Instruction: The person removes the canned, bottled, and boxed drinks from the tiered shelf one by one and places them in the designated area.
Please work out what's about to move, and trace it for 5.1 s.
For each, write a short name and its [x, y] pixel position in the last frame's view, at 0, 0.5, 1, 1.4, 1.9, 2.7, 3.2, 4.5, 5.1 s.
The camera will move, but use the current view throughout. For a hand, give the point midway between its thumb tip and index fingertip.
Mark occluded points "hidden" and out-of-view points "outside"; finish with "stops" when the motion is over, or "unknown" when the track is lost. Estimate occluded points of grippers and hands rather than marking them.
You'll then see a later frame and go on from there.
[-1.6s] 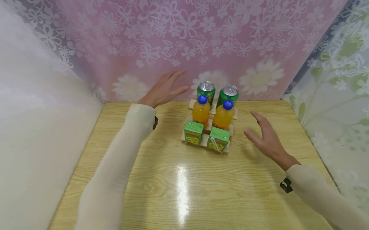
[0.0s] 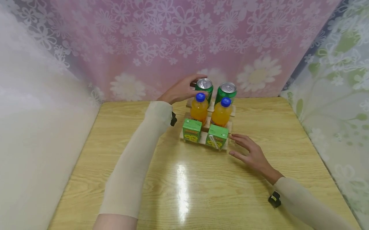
green soda can: [204, 89] [204, 90] [201, 89] [191, 90] [175, 91] [154, 96] [143, 101] [129, 113] [128, 115]
left hand: [211, 85] [211, 86] [208, 86] [198, 83] [182, 83] [160, 89] [148, 93] [133, 107] [132, 109]

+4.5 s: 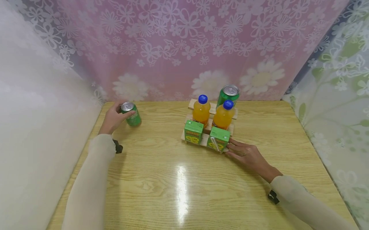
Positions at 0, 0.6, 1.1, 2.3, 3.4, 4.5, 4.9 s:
left hand: [136, 107] [135, 109] [134, 108] [145, 93] [186, 83] [218, 81] [226, 82]

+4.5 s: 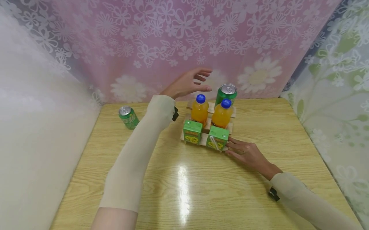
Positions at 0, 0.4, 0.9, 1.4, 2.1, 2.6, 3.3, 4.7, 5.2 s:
green soda can: [227, 95] [227, 95] [227, 95] [226, 94] [226, 93] [221, 87] [202, 84] [163, 94] [154, 102]
left hand: [215, 80] [224, 81] [232, 87] [233, 92] [233, 93] [228, 83] [208, 78] [167, 88] [158, 97]

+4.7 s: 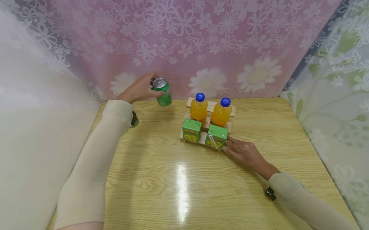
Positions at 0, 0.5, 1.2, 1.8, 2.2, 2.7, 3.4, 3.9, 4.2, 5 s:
green soda can: [163, 92] [154, 101] [150, 109] [150, 112] [149, 113] [144, 111] stops
left hand: [167, 87] [158, 96] [152, 105] [153, 109] [153, 109] [156, 105] [167, 99] [176, 98] [181, 98] [199, 99]

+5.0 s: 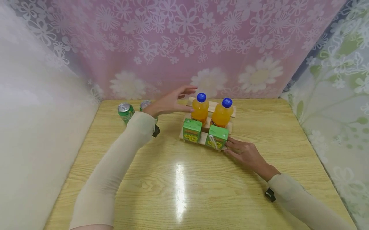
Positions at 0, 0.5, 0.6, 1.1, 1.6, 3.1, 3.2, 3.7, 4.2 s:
orange soda bottle with blue cap: [200, 109] [200, 109] [200, 109] [200, 109] [200, 109] [178, 103] [174, 103] [160, 107] [147, 111]
left hand: [200, 99] [206, 102] [207, 103] [208, 106] [207, 106] [184, 96] [181, 97] [165, 101] [153, 107]

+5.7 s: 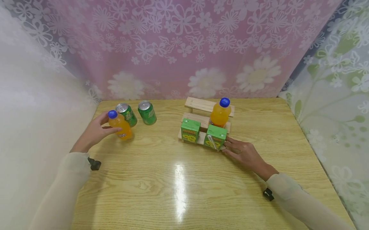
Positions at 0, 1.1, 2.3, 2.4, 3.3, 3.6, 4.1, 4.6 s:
orange soda bottle with blue cap: [121, 126] [109, 128] stops
left hand: [124, 119] [113, 122] [116, 108] [118, 106] [150, 100] [164, 99] [186, 96] [207, 97]

